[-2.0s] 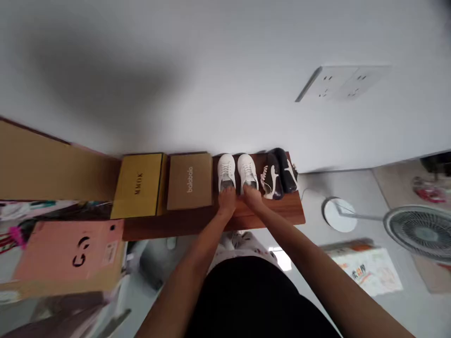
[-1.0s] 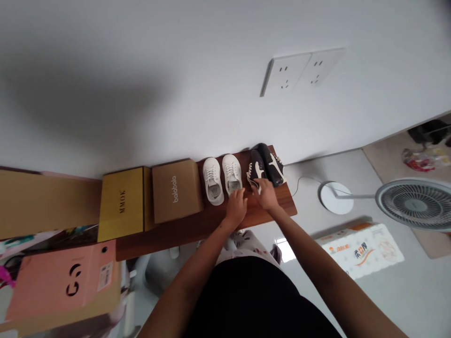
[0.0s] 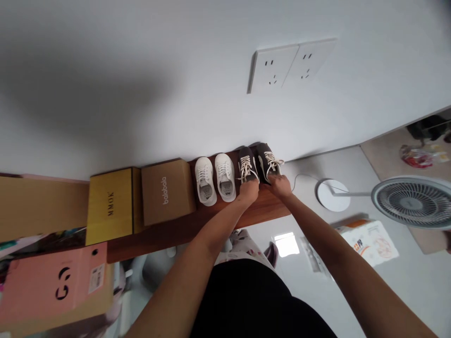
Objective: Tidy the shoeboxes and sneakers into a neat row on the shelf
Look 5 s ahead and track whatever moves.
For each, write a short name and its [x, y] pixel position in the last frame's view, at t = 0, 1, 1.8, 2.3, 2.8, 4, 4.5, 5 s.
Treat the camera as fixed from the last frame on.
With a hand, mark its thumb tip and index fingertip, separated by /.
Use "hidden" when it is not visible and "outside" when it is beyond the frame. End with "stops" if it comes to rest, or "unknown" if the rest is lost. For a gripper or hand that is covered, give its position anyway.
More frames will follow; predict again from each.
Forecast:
yellow MMOK shoebox: [112, 205] [112, 205] [112, 205] [112, 205] [102, 211] [115, 206] stops
left hand: [257, 191]/[255, 186] [258, 185]/[259, 184] [174, 237]/[178, 240] [114, 236]/[122, 237] [92, 245]/[89, 245] [133, 244]/[141, 238] [133, 251]/[135, 242] [171, 237]/[175, 225]
right hand: [266, 185]/[269, 183] [267, 182]/[265, 182] [204, 226]/[205, 223] [177, 220]/[183, 219] [167, 223]/[187, 216] [177, 230]/[170, 224] [182, 240]/[176, 232] [207, 228]/[205, 219]

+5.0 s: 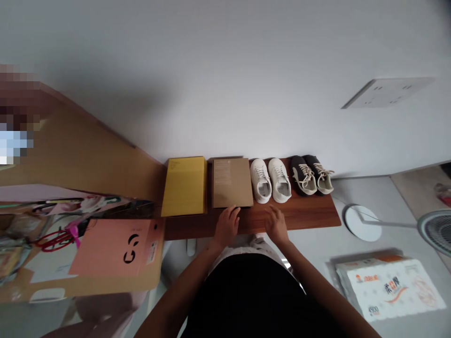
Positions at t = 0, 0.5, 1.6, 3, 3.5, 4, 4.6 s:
black sneaker with cream laces: [303, 176] [303, 176] [303, 176] [311, 171] [305, 173] stops
black sneaker with cream laces: [319, 175] [319, 175] [319, 175] [330, 172] [323, 173] stops
left hand: [238, 220]/[242, 210] [274, 194]/[275, 196] [262, 197]/[263, 196] [311, 180]/[312, 186] [303, 183]/[302, 186] [287, 201]/[283, 199] [220, 220]/[221, 218]
right hand: [267, 219]/[264, 211] [274, 195]/[274, 193] [295, 190]/[291, 197] [341, 178]/[333, 187] [331, 181]/[326, 190] [342, 189]/[338, 189] [257, 205]/[256, 203]

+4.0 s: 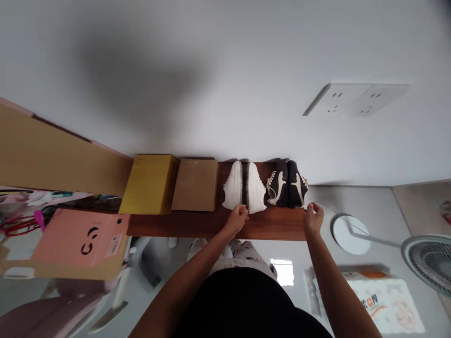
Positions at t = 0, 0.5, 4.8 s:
yellow MMOK shoebox: [149, 184] [149, 184] [134, 185]
left hand: [248, 211]/[247, 208] [174, 224]/[177, 222] [127, 205]/[130, 195]
right hand: [310, 204]/[310, 203] [210, 214]/[214, 211] [129, 206]/[147, 195]

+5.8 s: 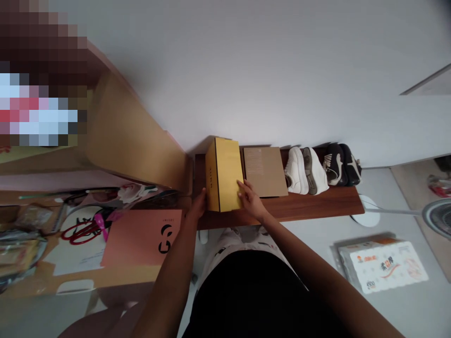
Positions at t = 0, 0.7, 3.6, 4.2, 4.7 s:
yellow MMOK shoebox: [224, 175] [213, 175] stops
left hand: [206, 187]/[212, 189] [200, 192]/[196, 189] unknown
right hand: [239, 193]/[237, 182] [228, 196]/[229, 186] [282, 178]/[282, 178] [279, 179]/[274, 175] [277, 190]/[270, 180]

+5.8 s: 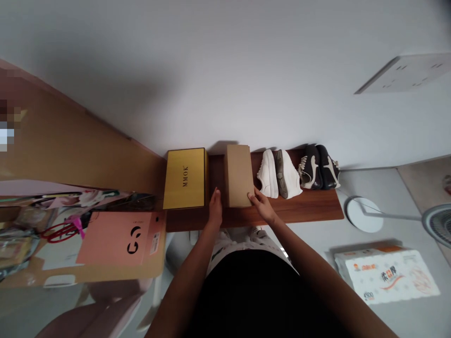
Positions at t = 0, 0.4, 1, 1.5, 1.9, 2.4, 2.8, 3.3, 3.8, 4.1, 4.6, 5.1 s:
left hand: [218, 191]/[218, 188] [228, 192]/[230, 195] [222, 190]/[216, 189] [221, 189]/[216, 188] [220, 188]/[215, 188] [255, 200]/[252, 192] unknown
right hand: [249, 195]/[247, 185] [262, 194]/[267, 181] [250, 191]/[249, 187] [248, 187]/[247, 184] [247, 186]/[247, 182] [292, 191]/[293, 188] [288, 195]/[291, 191] [285, 190]/[289, 187] unknown

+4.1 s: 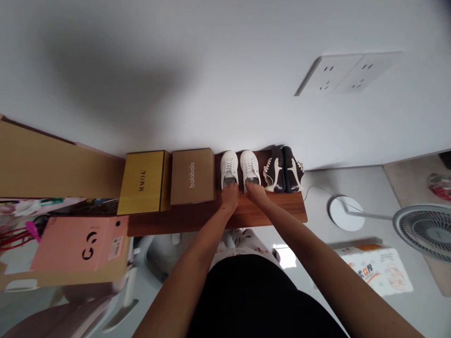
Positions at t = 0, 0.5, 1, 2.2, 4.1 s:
black sneaker with cream laces: [274, 171] [274, 171] [275, 170] hidden [247, 177]
black sneaker with cream laces: [292, 169] [292, 169] [293, 169] [293, 168] [260, 179]
left hand: [238, 190]/[239, 190] [237, 191]/[237, 189] [274, 194]/[270, 185] unknown
right hand: [247, 193]/[246, 191] [246, 191]/[245, 190] [293, 186]/[298, 184] [286, 189]/[288, 189] [154, 198]/[164, 184]

